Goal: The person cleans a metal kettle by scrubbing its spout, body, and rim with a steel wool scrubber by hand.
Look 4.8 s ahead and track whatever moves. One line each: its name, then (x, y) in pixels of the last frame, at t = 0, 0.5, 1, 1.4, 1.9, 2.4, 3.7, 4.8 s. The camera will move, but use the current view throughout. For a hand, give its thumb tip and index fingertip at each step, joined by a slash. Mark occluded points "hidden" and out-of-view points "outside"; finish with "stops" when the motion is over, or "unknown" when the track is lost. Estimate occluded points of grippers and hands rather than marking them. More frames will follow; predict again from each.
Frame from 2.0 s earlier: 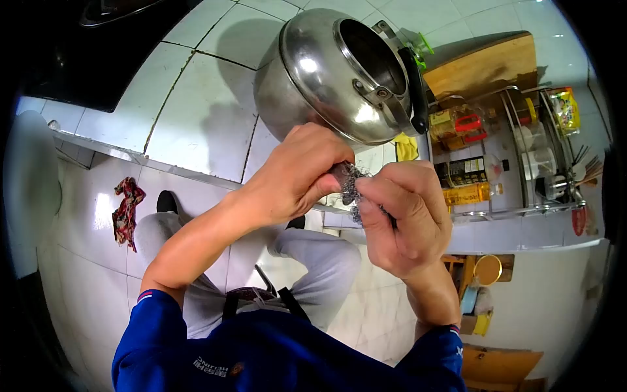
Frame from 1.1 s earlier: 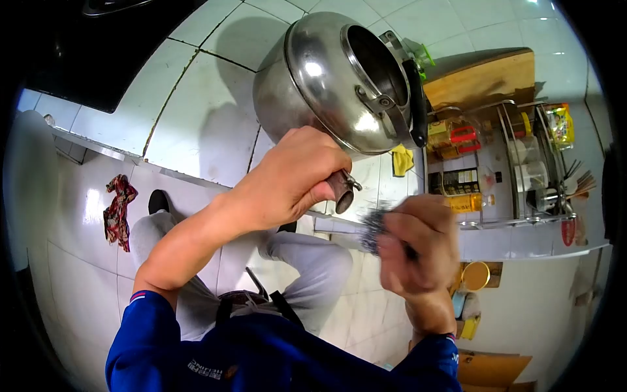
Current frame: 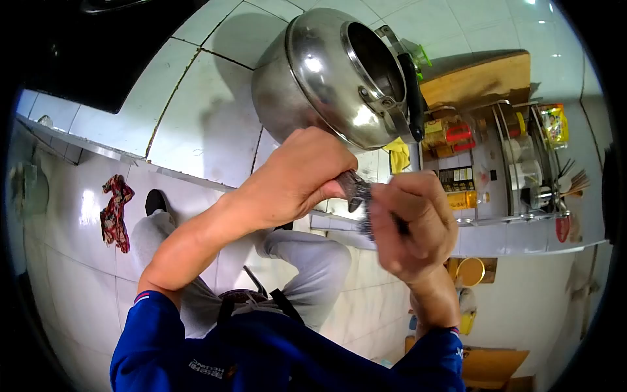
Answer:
stainless steel kettle: (330, 80) (325, 76) (321, 69) (321, 68) (321, 67) (317, 64) (306, 70) (316, 66)
steel wool scrubber: (370, 214) (380, 214) (383, 212) (375, 211) (380, 205) (379, 204) (389, 219) (381, 222)
left hand: (346, 196)/(347, 168) (345, 182)/(345, 157) (343, 176)/(341, 149) (344, 180)/(341, 153) (334, 170)/(330, 148) (333, 164)/(330, 144) (340, 197)/(339, 159) (345, 204)/(346, 157)
right hand: (373, 202)/(376, 195) (384, 199)/(386, 190) (388, 203)/(391, 193) (376, 203)/(378, 190) (383, 196)/(387, 186) (383, 197)/(385, 185) (397, 206)/(408, 194) (383, 214)/(398, 201)

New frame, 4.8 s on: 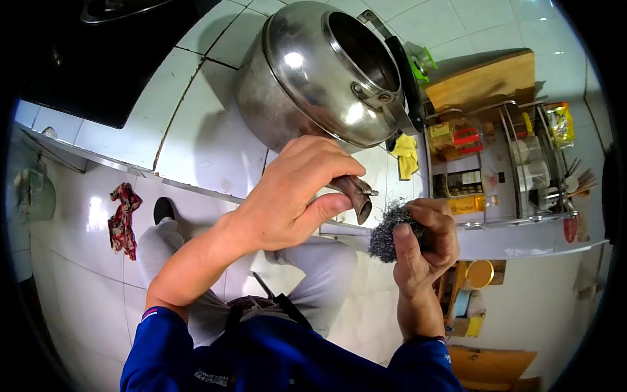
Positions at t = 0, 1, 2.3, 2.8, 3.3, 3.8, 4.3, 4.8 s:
stainless steel kettle: (323, 76) (396, 114) (339, 91) (321, 73) (348, 84) (386, 123) (388, 155) (383, 163)
steel wool scrubber: (392, 233) (378, 235) (295, 221) (342, 210) (307, 204) (360, 212) (382, 190) (404, 186)
left hand: (356, 218)/(356, 169) (360, 228)/(348, 152) (282, 214)/(269, 188) (320, 196)/(329, 186) (308, 189)/(309, 171) (337, 200)/(304, 161) (351, 151)/(321, 162) (332, 142)/(309, 167)
right hand: (393, 225)/(408, 212) (373, 226)/(387, 207) (312, 181)/(325, 154) (295, 167)/(320, 143) (295, 163)/(317, 134) (347, 222)/(371, 184) (365, 195)/(394, 176) (391, 189)/(400, 187)

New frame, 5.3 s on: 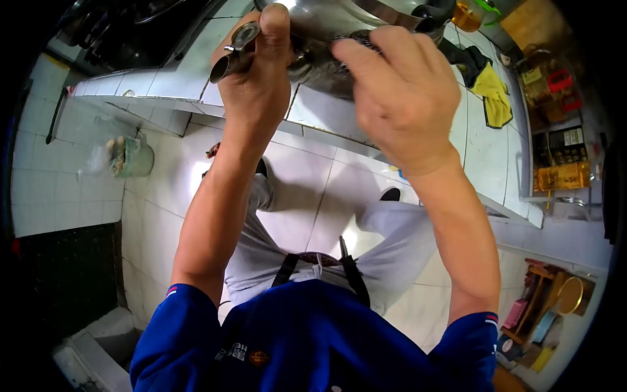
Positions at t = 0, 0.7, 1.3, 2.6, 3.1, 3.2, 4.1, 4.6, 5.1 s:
stainless steel kettle: (331, 27) (331, 37) (344, 35) (358, 41) (363, 40) (363, 37) (363, 41) (360, 47) (335, 7)
steel wool scrubber: (357, 47) (354, 70) (300, 61) (321, 73) (322, 61) (315, 54) (328, 69) (329, 68) (367, 97)
left hand: (266, 16)/(278, 48) (286, 12)/(295, 42) (263, 41)/(284, 55) (277, 26)/(285, 41) (275, 20)/(282, 38) (275, 24)/(281, 42) (281, 26)/(287, 40) (282, 24)/(283, 45) (314, 79)/(284, 48)
right hand: (376, 72)/(343, 47) (382, 75)/(357, 45) (314, 78)/(309, 46) (331, 97)/(324, 67) (329, 84)/(323, 64) (331, 78)/(327, 56) (336, 93)/(333, 70) (338, 93)/(336, 71) (364, 102)/(368, 75)

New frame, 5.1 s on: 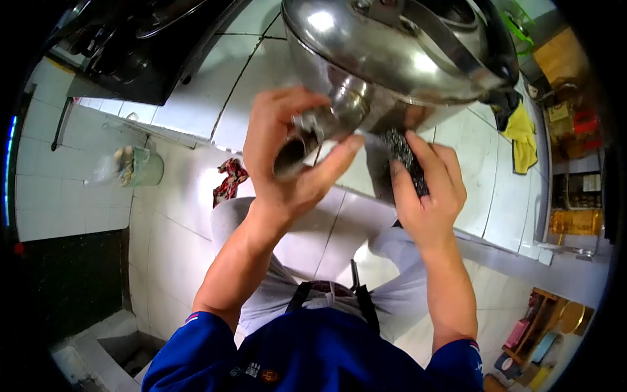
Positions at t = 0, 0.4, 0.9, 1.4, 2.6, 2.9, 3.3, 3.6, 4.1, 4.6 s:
stainless steel kettle: (387, 54) (380, 34) (357, 26) (330, 16) (343, 33) (362, 34) (365, 38) (371, 40) (387, 47) (408, 45)
steel wool scrubber: (406, 161) (411, 172) (385, 136) (355, 93) (365, 84) (335, 70) (337, 78) (346, 80) (482, 140) (516, 90)
left hand: (349, 139)/(316, 101) (359, 152)/(325, 105) (349, 156)/(330, 106) (332, 132)/(325, 96) outside outside outside outside (425, 18)/(384, 7) (444, 12)/(385, 14)
right hand: (400, 163)/(410, 136) (391, 183)/(420, 158) (390, 177)/(388, 121) (384, 141)/(339, 82) (408, 129)/(369, 78) (388, 115)/(351, 76) (393, 110)/(349, 74) (394, 115)/(365, 78) (481, 118)/(506, 73) (527, 78)/(531, 23)

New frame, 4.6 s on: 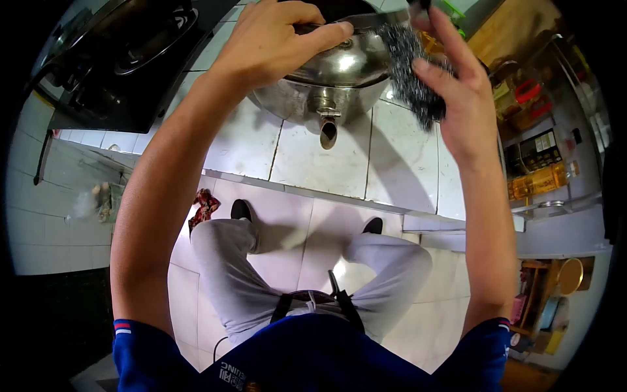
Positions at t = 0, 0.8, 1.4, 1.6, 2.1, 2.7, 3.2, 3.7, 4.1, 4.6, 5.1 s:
stainless steel kettle: (323, 65) (316, 80) (330, 80) (332, 75) (339, 74) (338, 78) (346, 77) (344, 74) (340, 72) (343, 71) (346, 76)
steel wool scrubber: (413, 74) (383, 77) (374, 98) (372, 79) (392, 64) (419, 69) (399, 74) (393, 53) (397, 71) (397, 59) (397, 54)
left hand: (345, 34)/(306, 45) (369, 39)/(347, 35) (375, 34)/(352, 31) (380, 29)/(355, 30) (382, 35)/(361, 35) (375, 37)/(363, 23) (381, 26)/(357, 34) (377, 24)/(353, 36) (359, 35)/(354, 30) (378, 24)/(358, 35) (386, 29)/(363, 37)
right hand: (418, 61)/(422, 16) (379, 54)/(383, 47) (392, 76)/(384, 67) (384, 58)/(384, 50) (390, 73)/(387, 50) (422, 67)/(413, 52) (408, 78)/(408, 49) (392, 65)/(392, 43) (400, 76)/(400, 50) (416, 66)/(412, 64) (413, 51)/(409, 49)

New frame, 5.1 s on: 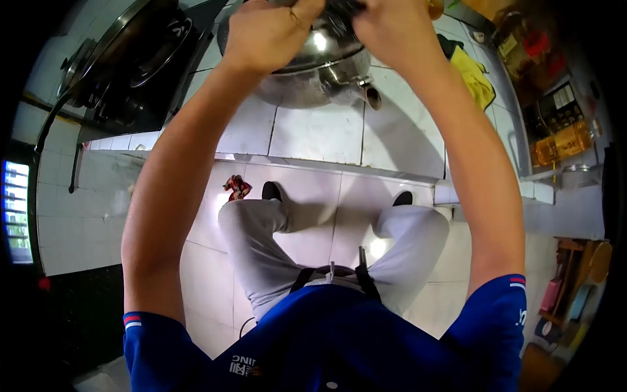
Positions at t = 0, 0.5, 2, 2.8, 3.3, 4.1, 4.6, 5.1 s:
stainless steel kettle: (302, 49) (291, 42) (299, 58) (303, 70) (309, 74) (304, 76) stops
steel wool scrubber: (343, 16) (354, 40) (338, 69) (360, 47) (383, 53) (351, 88) (337, 80) (337, 81)
left hand: outside/(312, 10) outside/(310, 2) (312, 28)/(295, 42) (315, 29)/(298, 39) (318, 30)/(306, 41) (318, 27)/(310, 44) (318, 25)/(313, 36) (322, 30)/(316, 45)
right hand: (358, 8)/(354, 8) (370, 43)/(355, 21) (373, 88)/(345, 59) (386, 55)/(363, 28) (408, 62)/(380, 30) (383, 86)/(350, 63) (373, 88)/(336, 66) (374, 83)/(341, 71)

